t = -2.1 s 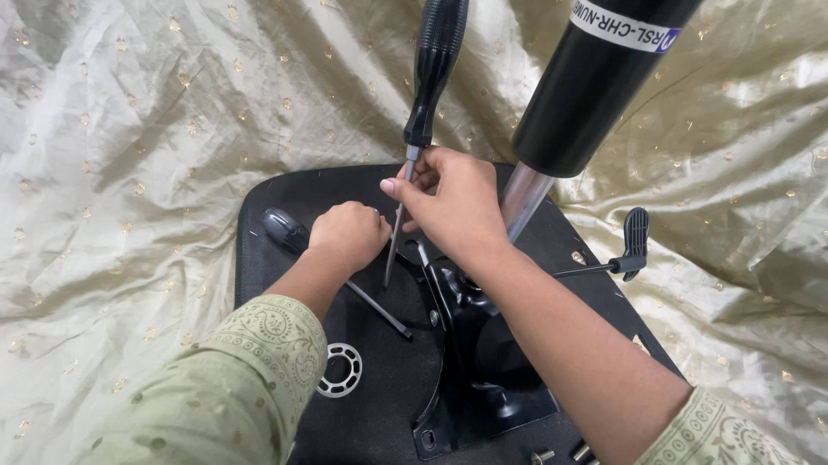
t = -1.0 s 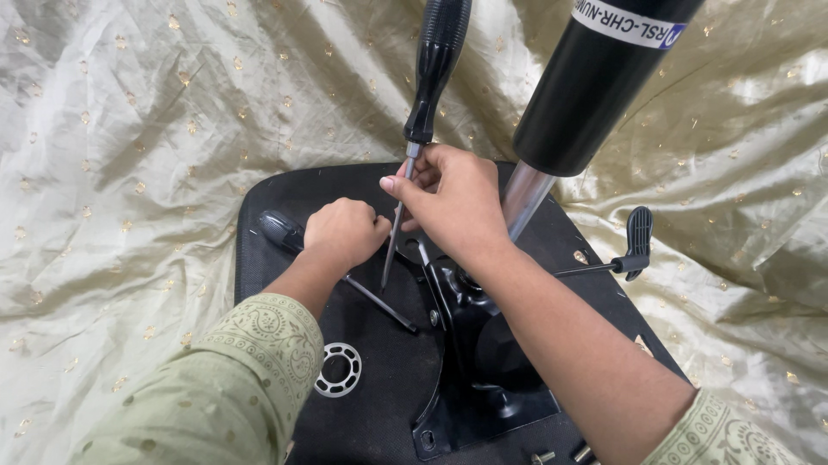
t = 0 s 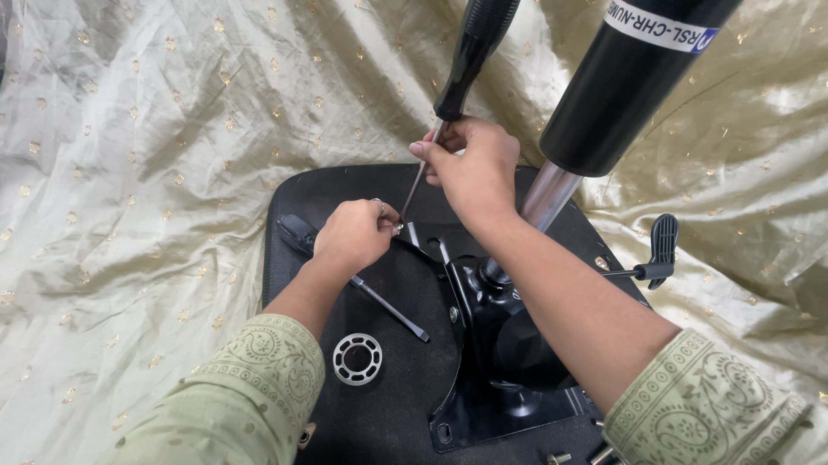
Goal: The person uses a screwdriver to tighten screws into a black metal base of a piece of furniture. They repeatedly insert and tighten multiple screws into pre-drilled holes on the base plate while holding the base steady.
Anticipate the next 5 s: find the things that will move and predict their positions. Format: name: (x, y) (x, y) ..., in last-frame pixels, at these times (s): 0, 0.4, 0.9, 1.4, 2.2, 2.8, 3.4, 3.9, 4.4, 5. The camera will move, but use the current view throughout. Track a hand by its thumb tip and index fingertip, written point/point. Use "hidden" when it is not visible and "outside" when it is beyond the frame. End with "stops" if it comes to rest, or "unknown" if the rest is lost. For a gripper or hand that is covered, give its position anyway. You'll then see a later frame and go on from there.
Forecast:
large black-handled screwdriver: (449, 107) (436, 113) (424, 114) (420, 115) (396, 112) (394, 112) (407, 102) (402, 105) (409, 101) (408, 101)
left hand: (392, 231)/(397, 222) (391, 228)/(395, 219) (393, 227)/(394, 217) (392, 229)/(397, 219) (382, 86)/(378, 12) (407, 105)/(377, 24) (419, 113)/(402, 50) (432, 117)/(413, 69) (407, 115)/(419, 77) (422, 117)/(398, 73)
right hand: (417, 147)/(428, 148) (407, 152)/(419, 151) (401, 153)/(412, 152) (399, 153)/(408, 151) (384, 155)/(394, 147) (375, 159)/(404, 135) (391, 149)/(402, 147) (405, 151)/(399, 156) (405, 149)/(402, 143) (391, 156)/(404, 161)

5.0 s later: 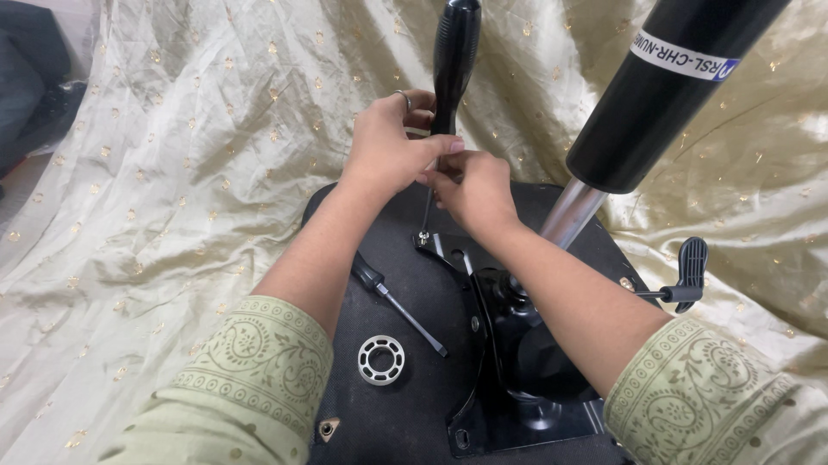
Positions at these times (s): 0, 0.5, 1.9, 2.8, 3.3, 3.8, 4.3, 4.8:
large black-handled screwdriver: (444, 128) (461, 133) (454, 134) (463, 133) (446, 133) (453, 137) (441, 133) (434, 140)
left hand: (456, 142)/(435, 103) (456, 154)/(454, 113) (467, 149)/(456, 108) (458, 153)/(456, 110) (459, 157)/(448, 118) (454, 160)/(439, 123) (443, 152)/(436, 116) (448, 170)/(428, 112)
right hand: (424, 177)/(436, 182) (432, 181)/(442, 186) (432, 188)/(437, 183) (434, 191)/(433, 186) (425, 191)/(434, 185) stops

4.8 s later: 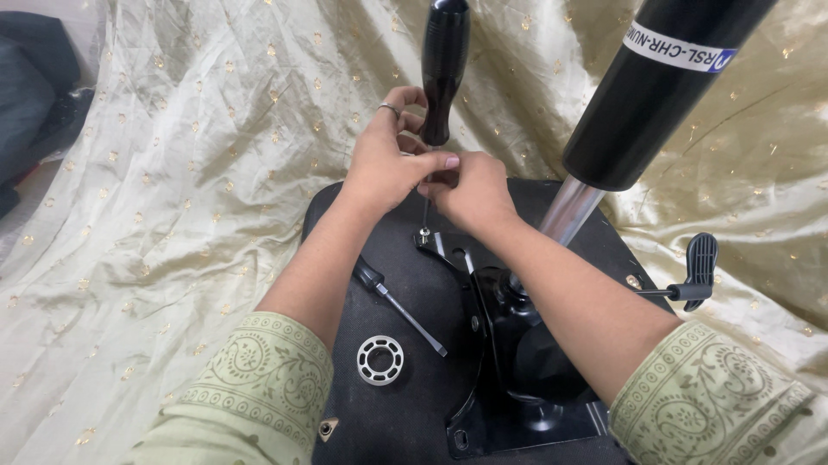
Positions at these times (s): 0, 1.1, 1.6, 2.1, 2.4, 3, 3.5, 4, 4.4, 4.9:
large black-handled screwdriver: (435, 133) (454, 128) (446, 129) (460, 131) (456, 161) (485, 127) (485, 121) (477, 123) (463, 128) (449, 139)
left hand: (450, 163)/(428, 104) (450, 152)/(441, 117) (457, 163)/(439, 121) (451, 153)/(449, 119) (448, 181)/(449, 153) (421, 212)/(433, 194) (429, 240)/(434, 235) (429, 247)/(438, 234) (445, 236)/(428, 241) (435, 237)/(436, 231)
right hand: (427, 188)/(434, 179) (432, 188)/(439, 187) (426, 187)/(431, 177) (433, 191)/(439, 195) (439, 195)/(440, 189) (451, 166)/(455, 173) (458, 168)/(462, 175) (452, 170)/(455, 182) (452, 174)/(453, 186) (460, 170)/(453, 184)

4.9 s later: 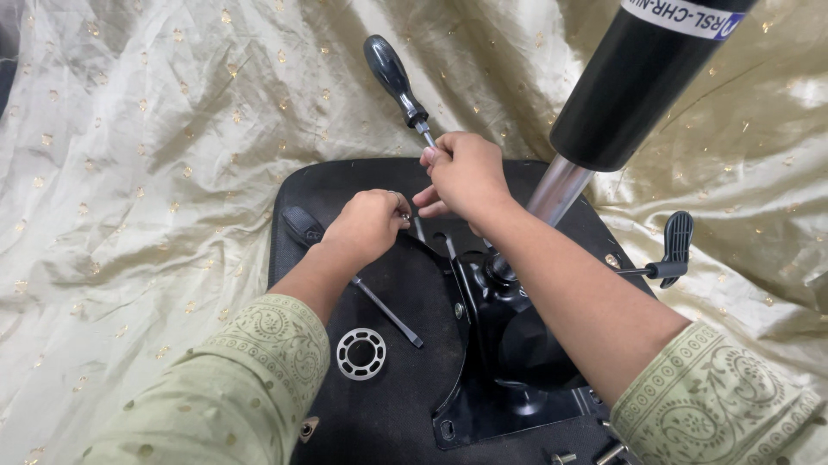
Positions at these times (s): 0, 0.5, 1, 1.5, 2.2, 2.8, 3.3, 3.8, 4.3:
large black-handled screwdriver: (415, 116) (411, 117) (420, 110) (417, 112) (421, 100) (453, 98) (452, 99) (442, 103) (441, 106)
right hand: (429, 151)/(422, 165) (426, 154)/(420, 164) (432, 142)/(425, 160) (430, 146)/(424, 161) (424, 149)/(422, 147) (431, 139)/(433, 138) (430, 141)/(430, 142) stops

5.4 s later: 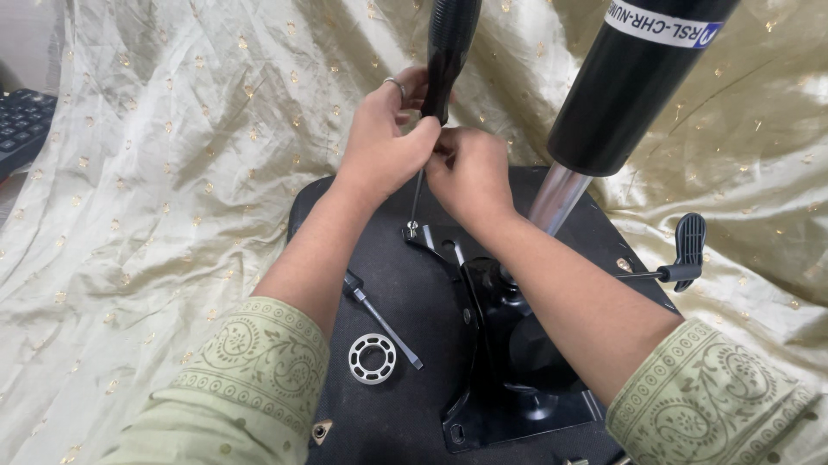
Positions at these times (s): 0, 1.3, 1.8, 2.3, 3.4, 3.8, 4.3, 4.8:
large black-handled screwdriver: (435, 114) (439, 108) (438, 109) (441, 113) (460, 91) (465, 121) (462, 149) (436, 164)
silver bolt: (413, 227) (412, 221) (413, 221) (413, 226) (404, 193) (409, 195) (412, 210) (385, 236)
left hand: (429, 118)/(435, 76) (443, 124)/(437, 83) (460, 131)/(428, 88) (398, 105)/(412, 126) (406, 200)/(403, 195) (414, 205)/(415, 188) (410, 218)/(404, 203) (378, 241)/(373, 214)
right hand: (430, 151)/(430, 147) (430, 150)/(430, 144) (415, 164)/(432, 157) (421, 167)/(426, 164) (433, 146)/(431, 142) (437, 167)/(428, 170) (433, 196)/(419, 197) (425, 228)/(405, 225)

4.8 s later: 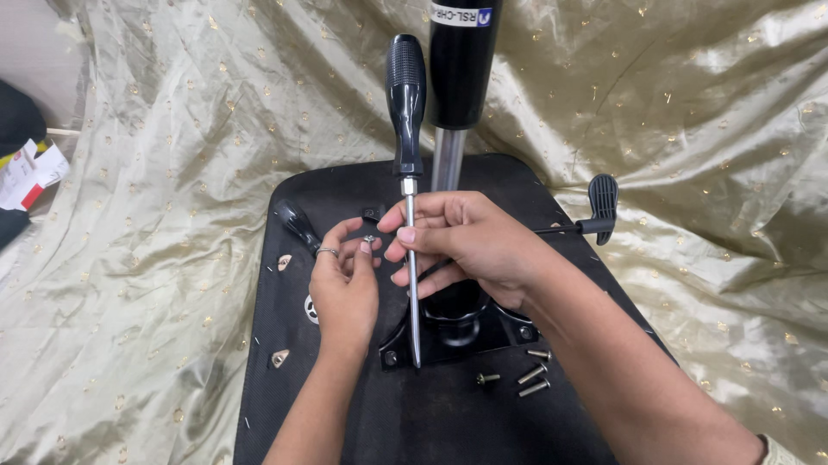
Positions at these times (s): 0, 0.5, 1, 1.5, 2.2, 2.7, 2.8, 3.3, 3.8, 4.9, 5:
large black-handled screwdriver: (408, 165) (449, 170) (542, 148) (621, 165) (591, 184) (583, 193) (579, 195) (547, 198) (526, 214) (513, 225) (515, 227)
silver bolt: (369, 240) (348, 256) (365, 276) (352, 268) hidden hidden hidden hidden (340, 276) stops
left hand: (367, 245)/(360, 219) (352, 260)/(347, 246) (367, 279)/(367, 264) (350, 276)/(353, 261) (370, 269)/(366, 260) (370, 272)/(367, 266) (369, 272)/(366, 267) (359, 274)/(357, 266) (459, 233)/(451, 172) (549, 253)/(543, 191) (540, 243)/(551, 186)
right hand: (402, 231)/(384, 229) (442, 234)/(426, 225) (517, 208)/(500, 192) (569, 213)/(564, 204) (547, 232)/(545, 221) (539, 241)/(537, 232) (536, 240)/(534, 235) (513, 248)/(513, 241) (504, 264)/(500, 258) (510, 278)/(504, 269) (511, 281)/(504, 279)

